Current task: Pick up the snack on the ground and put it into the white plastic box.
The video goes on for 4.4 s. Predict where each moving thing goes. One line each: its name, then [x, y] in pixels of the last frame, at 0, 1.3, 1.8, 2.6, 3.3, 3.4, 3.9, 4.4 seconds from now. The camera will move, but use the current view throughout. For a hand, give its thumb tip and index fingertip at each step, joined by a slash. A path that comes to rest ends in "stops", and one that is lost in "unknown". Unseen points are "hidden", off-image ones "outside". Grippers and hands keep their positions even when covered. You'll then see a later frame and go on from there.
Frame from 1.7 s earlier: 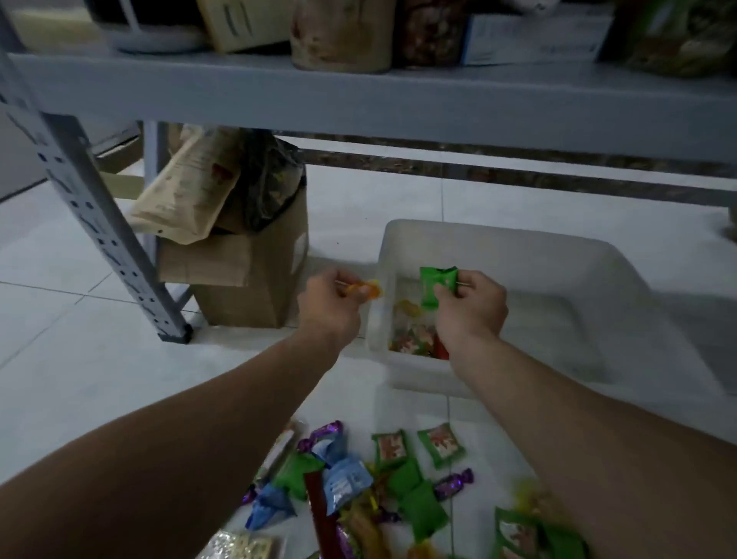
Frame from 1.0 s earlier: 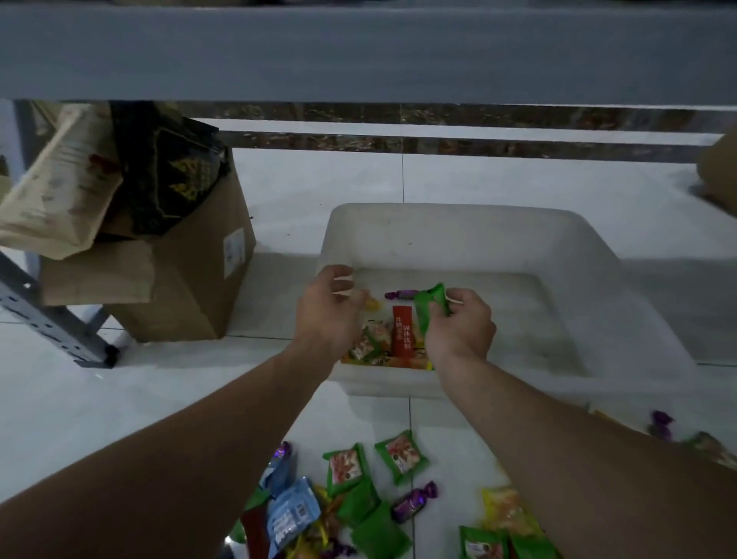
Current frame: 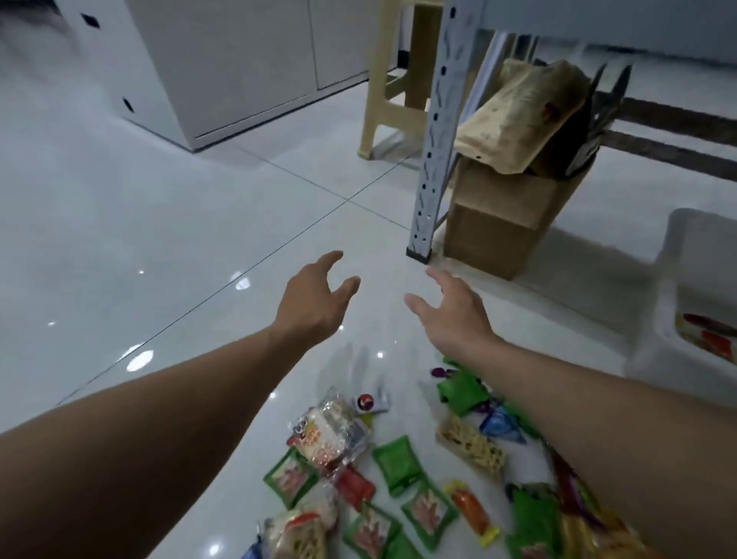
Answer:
clear square cracker packet with orange print: [329, 433] [399, 343] [418, 341] [511, 317] outside outside outside hidden
small yellow candy packet: [365, 422] [365, 422] [369, 404] [438, 330] outside outside hidden hidden
left hand: [355, 273]/[339, 248] [352, 379]/[348, 344] [366, 407]/[372, 382] [443, 326]/[427, 324] outside outside outside/[736, 283] [661, 249]/[643, 227]
right hand: [407, 289]/[427, 265] [405, 347]/[416, 341] [421, 344]/[438, 338] [507, 322]/[525, 315] outside outside outside outside

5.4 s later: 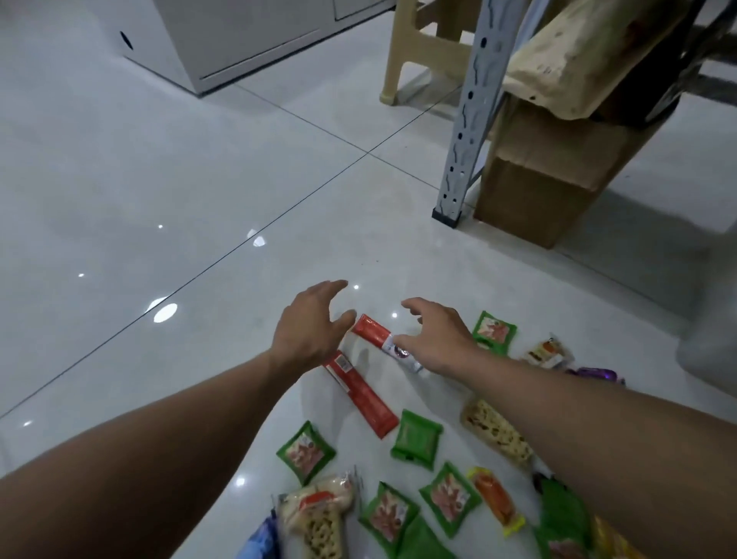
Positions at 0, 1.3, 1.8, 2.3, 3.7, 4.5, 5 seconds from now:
red stick sachet: [362, 394] [369, 395] [360, 352] [521, 279] [733, 305] [728, 268] [728, 268]
red and white stick sachet: [387, 342] [431, 314] [449, 292] [623, 280] outside outside outside
left hand: [355, 306]/[344, 276] [356, 399]/[359, 371] [349, 365]/[339, 372] [532, 295]/[519, 310] outside [703, 185]/[686, 147] [371, 194]/[350, 150]
right hand: [393, 335]/[403, 298] [433, 322]/[431, 315] [452, 297]/[450, 295] [660, 297]/[657, 298] outside outside [438, 255]/[461, 215]

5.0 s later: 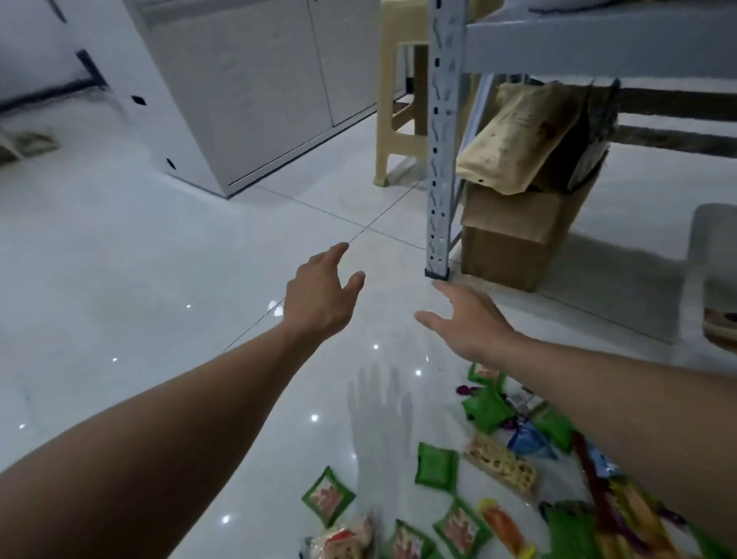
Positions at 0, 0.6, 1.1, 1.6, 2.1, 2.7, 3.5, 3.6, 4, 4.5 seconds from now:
green snack packet with picture: [328, 497] [328, 497] [335, 486] [351, 447] [379, 411] [480, 317] outside outside hidden hidden
green snack packet: [436, 467] [436, 467] [436, 467] [430, 463] [438, 407] [553, 317] outside outside outside hidden
left hand: [358, 269]/[342, 239] [345, 447]/[327, 401] [339, 507]/[349, 441] [351, 454]/[356, 424] [386, 413]/[382, 388] [487, 322]/[474, 290] outside outside outside [727, 261]/[700, 227]
right hand: [416, 308]/[433, 276] [376, 401]/[387, 357] [396, 433]/[401, 387] [422, 481]/[423, 439] [436, 416]/[442, 390] [544, 320]/[560, 304] outside outside outside outside

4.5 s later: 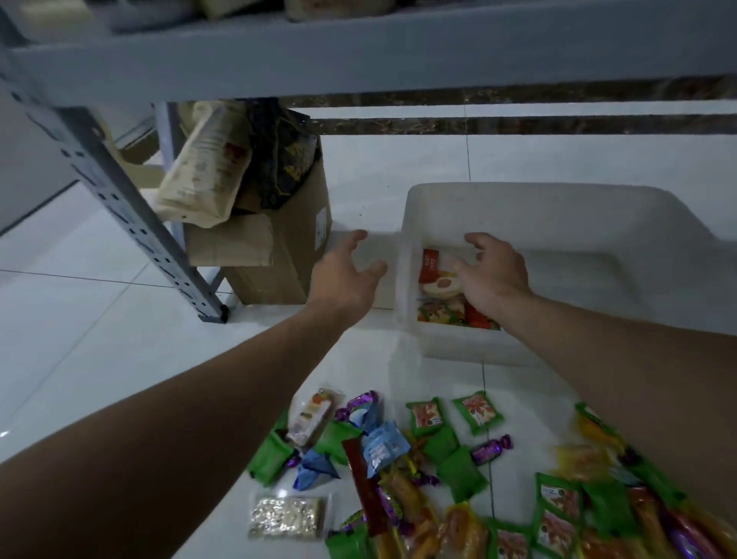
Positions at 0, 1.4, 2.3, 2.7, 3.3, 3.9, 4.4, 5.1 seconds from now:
green snack packet with a purple candy: [271, 458] [263, 459] [263, 424] [287, 380] [313, 371] [302, 374] [311, 368] [480, 301]
green snack packet with picture: [262, 409] [262, 409] [262, 409] [262, 409] [267, 408] [260, 419] [241, 409] [391, 309]
left hand: [380, 253]/[363, 225] [181, 433]/[167, 404] [196, 442]/[182, 414] [225, 437]/[208, 401] [285, 442]/[270, 393] [264, 436]/[261, 410] [242, 410]/[246, 405] [404, 310]/[400, 301]
right hand: [446, 251]/[465, 231] [241, 474]/[249, 413] [245, 452]/[255, 411] [264, 398]/[279, 379] [294, 384]/[307, 373] [286, 382]/[293, 382] [296, 373]/[302, 365] [464, 300]/[479, 291]

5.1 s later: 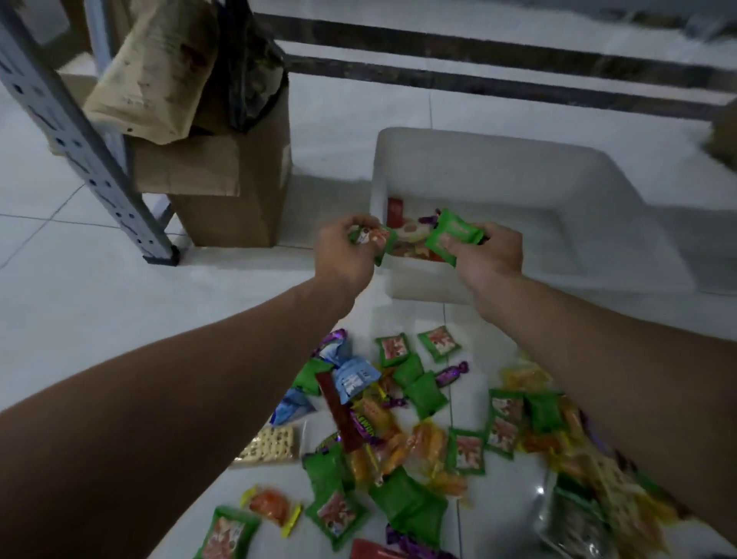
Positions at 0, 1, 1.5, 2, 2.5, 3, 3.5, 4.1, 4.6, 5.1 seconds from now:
green snack packet with a purple candy: [454, 235] [475, 236] hidden hidden hidden hidden hidden hidden hidden hidden
green snack packet with picture: [372, 240] [448, 234] stops
purple wrapped candy: [257, 383] [257, 383] [257, 383] [257, 383] [257, 383] [261, 377] [239, 381] [217, 374] [198, 349] [279, 241]
small white snack bar with barcode: [287, 350] [287, 350] [287, 350] [287, 350] [287, 350] [287, 350] [282, 355] [280, 371] [254, 312] [357, 198]
left hand: [383, 241]/[382, 230] [436, 204]/[426, 184] [362, 191]/[346, 166] [207, 310]/[188, 280] [219, 348]/[202, 317] [248, 380]/[238, 368] [223, 389]/[214, 387] [204, 382]/[196, 379] [178, 353]/[174, 361] [269, 245]/[271, 259]
right hand: [442, 232]/[455, 225] [485, 216]/[494, 217] [409, 211]/[419, 192] [266, 294]/[288, 256] [261, 325]/[274, 287] [279, 336]/[283, 304] [285, 360]/[277, 350] [294, 371]/[279, 360] [252, 324]/[258, 308] [354, 203]/[356, 192]

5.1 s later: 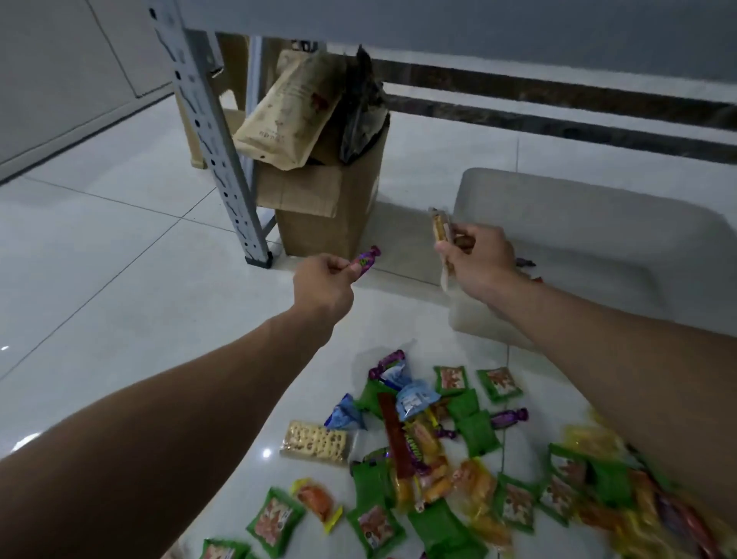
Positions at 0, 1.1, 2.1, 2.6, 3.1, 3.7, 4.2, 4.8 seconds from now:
small white snack bar with barcode: [442, 232] [579, 240] hidden hidden hidden hidden hidden hidden
clear-wrapped speckled bar and rice cracker: outside outside outside outside outside outside outside [154, 492]
left hand: [359, 262]/[358, 275] [529, 236]/[513, 223] [204, 291]/[176, 267] [86, 501]/[45, 482] outside outside outside outside
right hand: [440, 236]/[442, 226] [578, 244]/[577, 248] [270, 259]/[286, 226] [97, 472]/[112, 417] outside/[90, 555] outside/[90, 548] outside/[125, 524] [158, 505]/[160, 450]

